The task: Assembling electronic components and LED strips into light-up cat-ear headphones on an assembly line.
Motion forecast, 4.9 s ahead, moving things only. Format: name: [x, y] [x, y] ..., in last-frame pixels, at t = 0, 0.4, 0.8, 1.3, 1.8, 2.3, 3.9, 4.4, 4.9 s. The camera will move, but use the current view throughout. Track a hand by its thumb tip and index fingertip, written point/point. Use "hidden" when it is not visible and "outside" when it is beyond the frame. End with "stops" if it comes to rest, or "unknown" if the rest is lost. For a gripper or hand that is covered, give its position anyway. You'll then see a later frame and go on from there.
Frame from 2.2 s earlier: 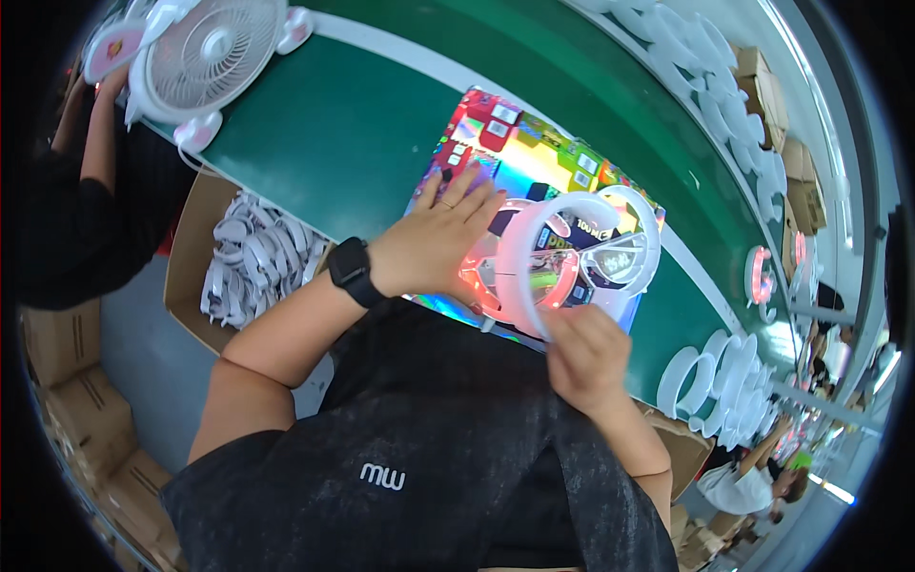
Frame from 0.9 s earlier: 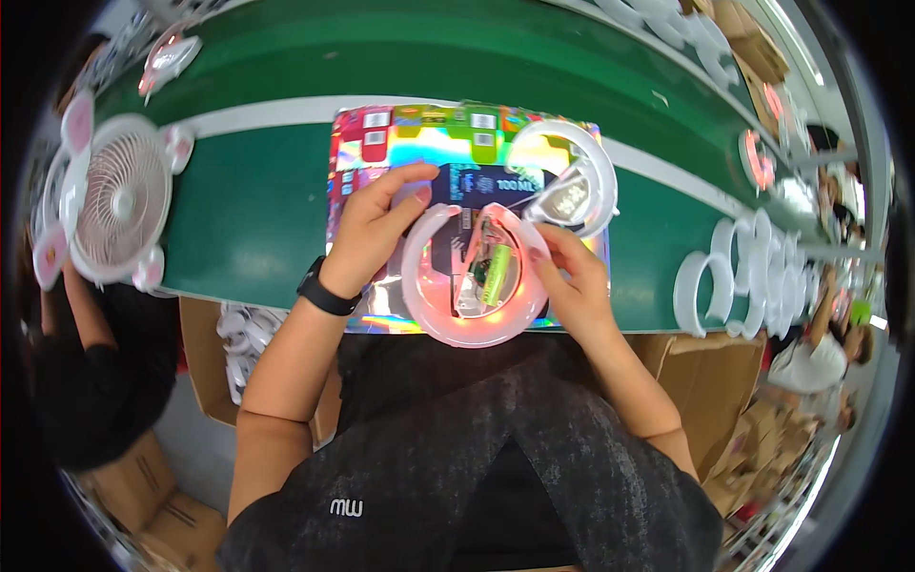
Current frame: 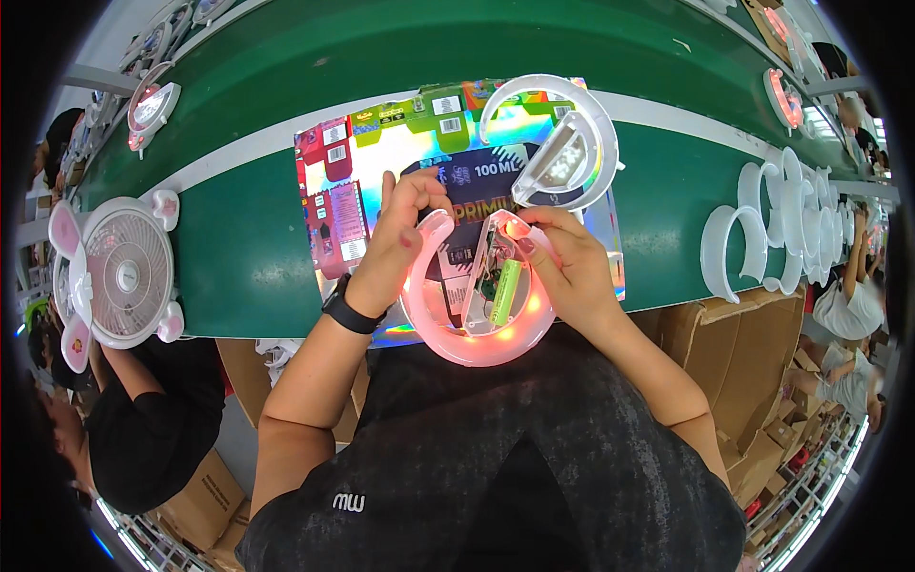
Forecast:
LED ring housing with green battery: [483, 286] [496, 279] [496, 272] [398, 313] [424, 348] [440, 327] [386, 346] [349, 326] outside
white ring shell with display: [558, 147] [558, 147] [558, 147] [558, 147] [558, 147] [558, 147] [558, 147] [516, 130] [595, 0]
translucent C-shaped diffuser: [479, 347] [484, 336] [488, 330] [418, 364] [423, 370] [445, 371] [406, 397] [384, 378] [501, 7]
left hand: [431, 218]/[440, 196] [438, 236]/[436, 199] [430, 236]/[444, 211] [437, 210]/[439, 191] [451, 270]/[473, 272] [499, 306]/[463, 245] [447, 231]/[469, 226] [386, 184]/[410, 180] [406, 183]/[406, 173]
right hand: [526, 245]/[519, 233] [529, 251]/[537, 234] [526, 254]/[524, 226] [532, 228]/[532, 207] [607, 213]/[550, 207] [601, 215]/[558, 217] [551, 302]/[536, 210] [526, 218]/[514, 163] outside/[576, 4]

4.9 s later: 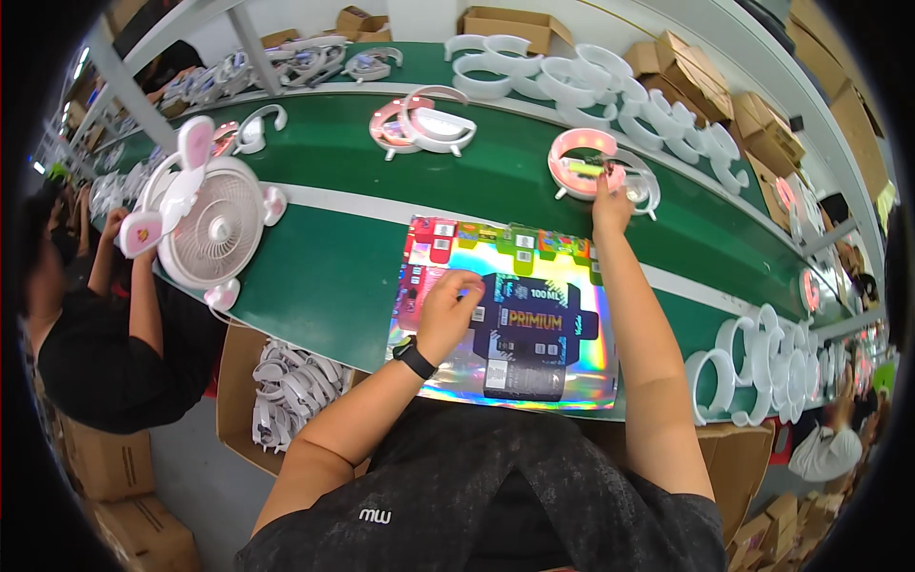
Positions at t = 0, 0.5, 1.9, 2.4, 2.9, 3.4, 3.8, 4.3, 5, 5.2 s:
LED ring housing with green battery: [583, 164] [643, 240] stops
white ring shell with display: [633, 186] [625, 218] stops
translucent C-shaped diffuser: [575, 183] [634, 252] stops
LED ring housing with blue battery: [399, 126] [404, 132] [455, 320] [460, 325] [465, 336] [465, 340] [466, 342] [470, 343] [486, 339] [486, 352]
translucent C-shaped diffuser: [709, 385] [709, 385] [709, 385] [709, 385] [709, 385] [709, 385] [709, 385] [709, 385] [631, 342] [597, 330]
left hand: [476, 287]/[476, 281] [404, 167]/[399, 141] [515, 364]/[516, 332] [503, 353]/[512, 336] [503, 352]/[511, 340] [500, 355]/[512, 340] [503, 354]/[513, 342] [505, 350]/[514, 339] [519, 327]/[521, 310] [503, 324]/[505, 300]
right hand: [598, 175]/[619, 184] [525, 257]/[538, 224] [536, 353]/[538, 340] [522, 362]/[523, 352] [521, 360]/[521, 353] [518, 360]/[520, 354] [519, 360]/[520, 354] [521, 375]/[521, 359] [614, 394]/[616, 380] [579, 392]/[580, 375]

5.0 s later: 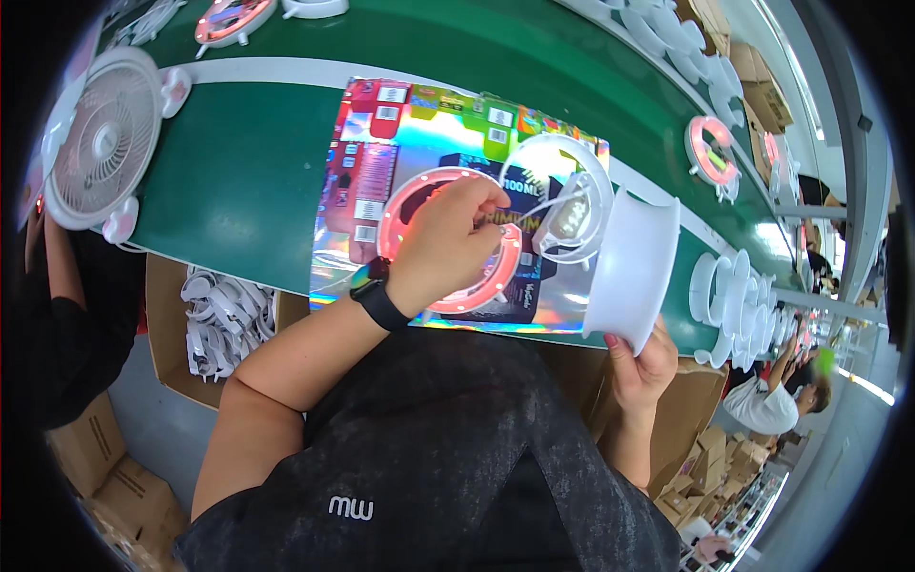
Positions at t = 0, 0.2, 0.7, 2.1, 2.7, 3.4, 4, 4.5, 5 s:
LED ring housing with blue battery: [450, 240] [457, 265] hidden [466, 277] [487, 293] [497, 286] [495, 267] [509, 276] [513, 290]
translucent C-shaped diffuser: [631, 269] [598, 249] [496, 297] [478, 323] [483, 346] [493, 336] [490, 305] [506, 332] [507, 345]
left hand: [496, 227]/[499, 205] [486, 229]/[488, 194] [437, 297]/[475, 277] [426, 318]/[407, 262] [510, 230]/[510, 233] [463, 235]/[474, 205] [502, 217]/[500, 166] [480, 206]/[479, 194] [505, 241]/[488, 229]
right hand: [606, 330]/[612, 314] [570, 325]/[576, 307] [539, 327]/[538, 277] [535, 342]/[536, 315] [543, 268]/[536, 262] [540, 265]/[550, 248] [492, 269]/[516, 209] [557, 261]/[558, 235] [575, 250]/[556, 238]

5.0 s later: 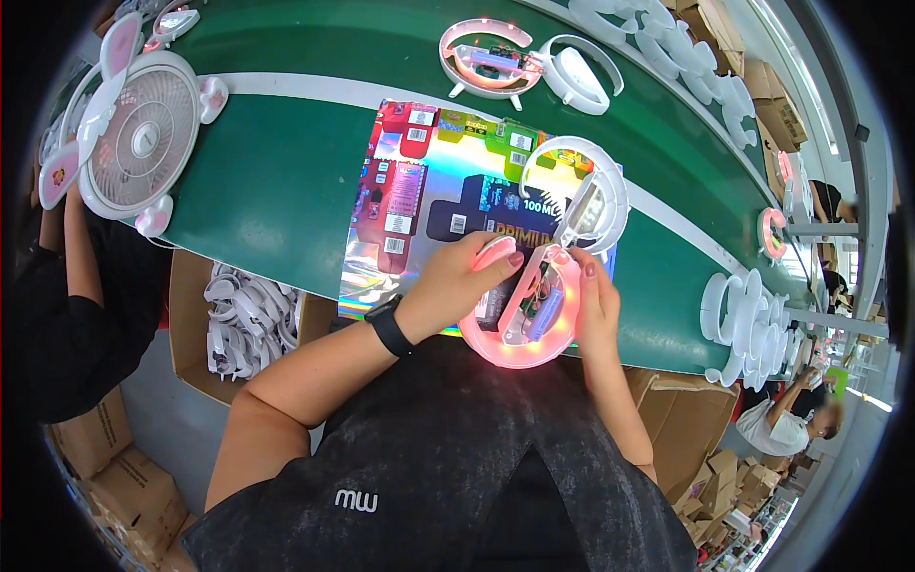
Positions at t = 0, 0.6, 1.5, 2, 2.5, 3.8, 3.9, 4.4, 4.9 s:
LED ring housing with blue battery: [523, 300] [476, 252] [554, 73] stops
white ring shell with display: [580, 197] [563, 210] [419, 56] [609, 155] stops
translucent C-shaped diffuser: [518, 352] [466, 308] [575, 87] stops
LED ring housing with blue battery: [489, 60] [489, 60] [489, 60] [586, 93] [448, 255] [439, 254] [440, 255] stops
white ring shell with display: [579, 76] [579, 76] [636, 99] [677, 105] [618, 249] [601, 238] stops
left hand: [518, 257]/[503, 247] [436, 178]/[443, 191] [428, 59]/[393, 35] [568, 127]/[573, 111] [392, 304]/[392, 290] [474, 275]/[471, 263] [476, 274]/[477, 257] [478, 269]/[483, 257] [468, 268]/[485, 247]
right hand: [584, 266]/[567, 256] [598, 220]/[605, 207] [617, 129]/[628, 117] [663, 131]/[683, 130] [661, 213]/[655, 198] [495, 288]/[500, 282] [494, 287]/[500, 282] [496, 302]/[501, 284] [696, 279]/[715, 269]

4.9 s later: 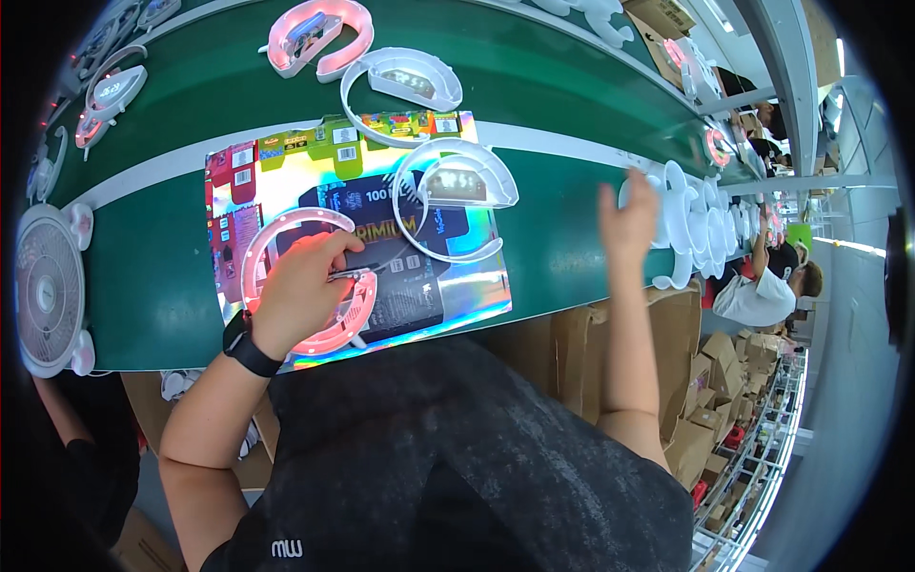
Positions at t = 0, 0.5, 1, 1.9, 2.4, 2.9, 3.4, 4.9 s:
LED ring housing with blue battery: [309, 280] [336, 287] [343, 286] [329, 303] [377, 295] [383, 293] [390, 289] [399, 180]
white ring shell with display: [456, 193] [456, 193] [456, 193] [456, 193] [456, 193] [456, 193] [456, 193] [512, 117]
translucent C-shaped diffuser: [643, 209] [562, 198] [363, 300] [312, 319] [384, 347] [391, 348] [393, 343] [396, 225]
left hand: [344, 281]/[353, 254] [382, 294]/[378, 234] [370, 338]/[319, 250] [351, 346]/[305, 279] [379, 232]/[375, 207] [385, 258]/[383, 250] [359, 265]/[365, 233] [348, 144]/[341, 109]
right hand: [603, 197]/[622, 180] [582, 248]/[582, 222] [443, 330]/[427, 312] [424, 349]/[396, 331] [442, 280]/[439, 242] [438, 272]/[433, 252] [447, 271]/[442, 250] [509, 156]/[523, 128]

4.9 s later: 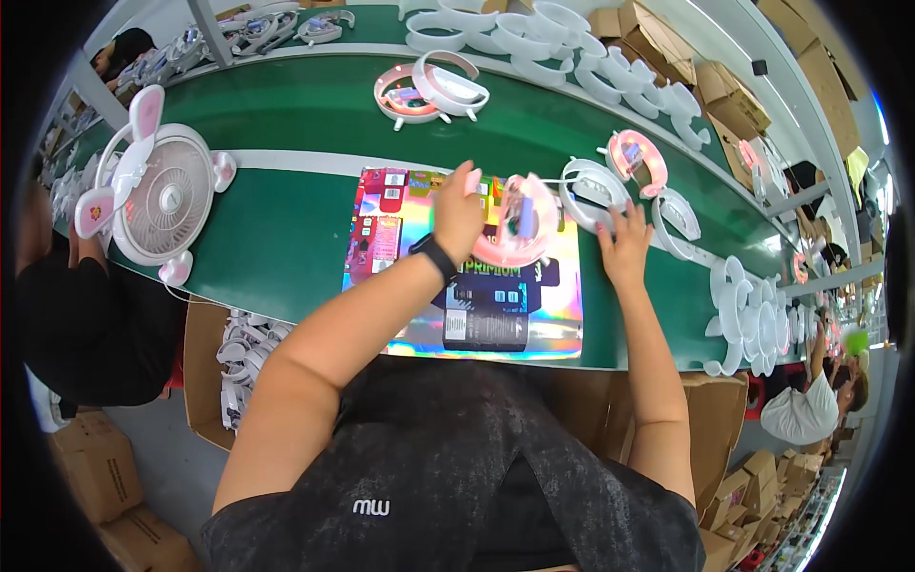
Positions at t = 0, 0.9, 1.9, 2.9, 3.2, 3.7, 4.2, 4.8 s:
LED ring housing with blue battery: [636, 162] [668, 163] [675, 173] stops
translucent C-shaped diffuser: [650, 166] [679, 166] [684, 175] stops
LED ring housing with blue battery: [515, 222] [603, 153] stops
white ring shell with display: [596, 196] [638, 179] stops
translucent C-shaped diffuser: [508, 252] [595, 167] stops
LED ring housing with blue battery: [409, 94] [409, 94] [477, 101] [392, 240] [401, 245] [409, 244] [412, 249] [424, 252]
white ring shell with display: [452, 86] [452, 86] [521, 99] [535, 244] stops
left hand: [468, 196]/[466, 168] [523, 232]/[518, 196] [465, 141]/[469, 125] [457, 327]/[462, 304] [463, 313]/[452, 308] [453, 292]/[451, 282] [454, 299]/[464, 293] [457, 300]/[465, 289]
right hand: [591, 232]/[604, 210] [668, 187]/[689, 199] [521, 141]/[531, 130] [497, 312]/[489, 291] [474, 317]/[473, 295] [472, 308]/[474, 302] [473, 311]/[474, 302] [473, 316]/[473, 300]

